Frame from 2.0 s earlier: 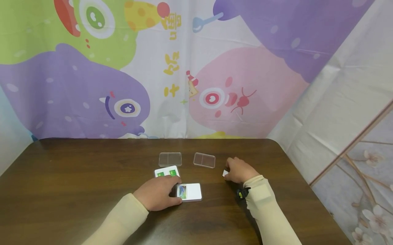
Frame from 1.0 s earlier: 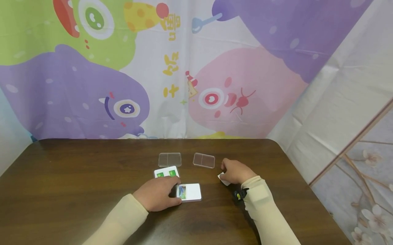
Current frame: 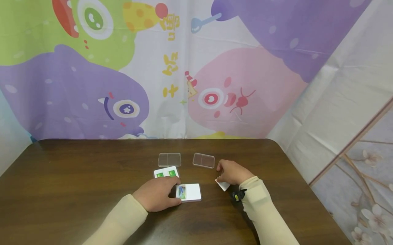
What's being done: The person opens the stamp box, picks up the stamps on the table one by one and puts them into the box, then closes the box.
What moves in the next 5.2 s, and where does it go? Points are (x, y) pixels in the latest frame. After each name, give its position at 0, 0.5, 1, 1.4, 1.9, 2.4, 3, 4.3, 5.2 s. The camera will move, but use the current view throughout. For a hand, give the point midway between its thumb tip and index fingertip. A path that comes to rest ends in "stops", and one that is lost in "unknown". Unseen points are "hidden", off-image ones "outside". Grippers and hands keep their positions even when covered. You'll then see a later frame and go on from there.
blue-green landscape stamp: (223, 184) (223, 181) (221, 176) (223, 166) (216, 182) (217, 180) (219, 178) (216, 171) (201, 178)
right hand: (214, 173) (216, 171) (213, 168) (218, 161) (212, 176) (218, 177) (217, 174) (214, 169) (197, 178)

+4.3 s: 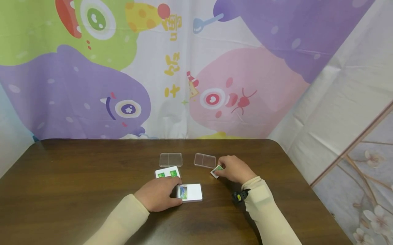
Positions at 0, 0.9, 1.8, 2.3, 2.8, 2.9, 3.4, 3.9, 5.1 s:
blue-green landscape stamp: (217, 171) (202, 178) (195, 188) (195, 188) stops
right hand: (215, 169) (198, 178) (193, 185) (193, 187) (194, 188) (195, 188) (194, 189) (201, 179) (211, 172)

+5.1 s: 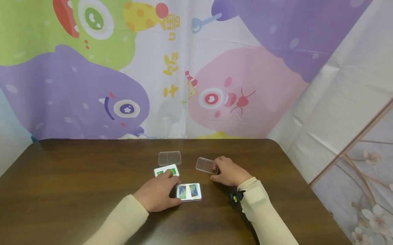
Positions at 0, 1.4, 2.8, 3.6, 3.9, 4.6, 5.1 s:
blue-green landscape stamp: (193, 191) (193, 191) (193, 191) (193, 190) (193, 190) (202, 184) (222, 174)
white stamp box with blue stamps: (189, 192) (189, 192) (188, 192) (189, 191) (189, 191) (197, 186) (218, 174)
clear plastic lid: (207, 165) (207, 171) (189, 190) (189, 190) (189, 191) (197, 185) (218, 173)
right hand: (210, 172) (209, 170) (193, 188) (192, 189) (192, 188) (199, 183) (218, 173)

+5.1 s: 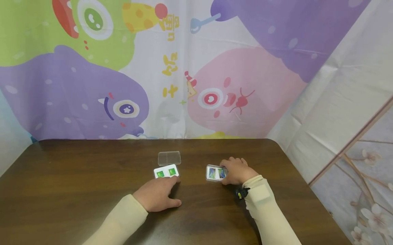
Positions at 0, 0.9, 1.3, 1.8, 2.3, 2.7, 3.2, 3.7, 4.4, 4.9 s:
white stamp box with green stamps: (166, 172) (166, 172) (167, 173) (167, 176) (170, 182) (170, 182) (171, 181) (170, 182) (173, 186) (175, 187)
clear plastic lid: (170, 158) (170, 158) (170, 158) (170, 158) (170, 158) (170, 158) (170, 158) (169, 158) (189, 167) (190, 167)
left hand: (179, 188) (177, 182) (161, 173) (159, 178) (162, 183) (162, 183) (162, 182) (162, 182) (164, 186) (167, 187)
right hand: (218, 173) (222, 167) (218, 163) (216, 164) (204, 168) (187, 166) (181, 165) (180, 164) (194, 171) (194, 165)

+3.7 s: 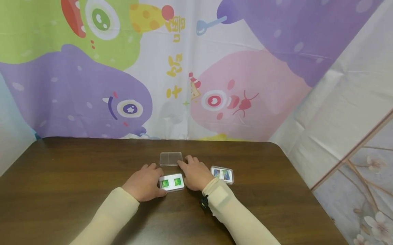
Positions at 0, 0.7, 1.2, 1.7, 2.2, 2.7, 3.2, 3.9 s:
clear plastic lid: (171, 159) (191, 169) (192, 168) (191, 169) (191, 169) (191, 170) (187, 171) (178, 186)
right hand: (181, 165) (195, 172) (196, 167) (195, 167) (195, 168) (194, 168) (189, 172) (182, 183)

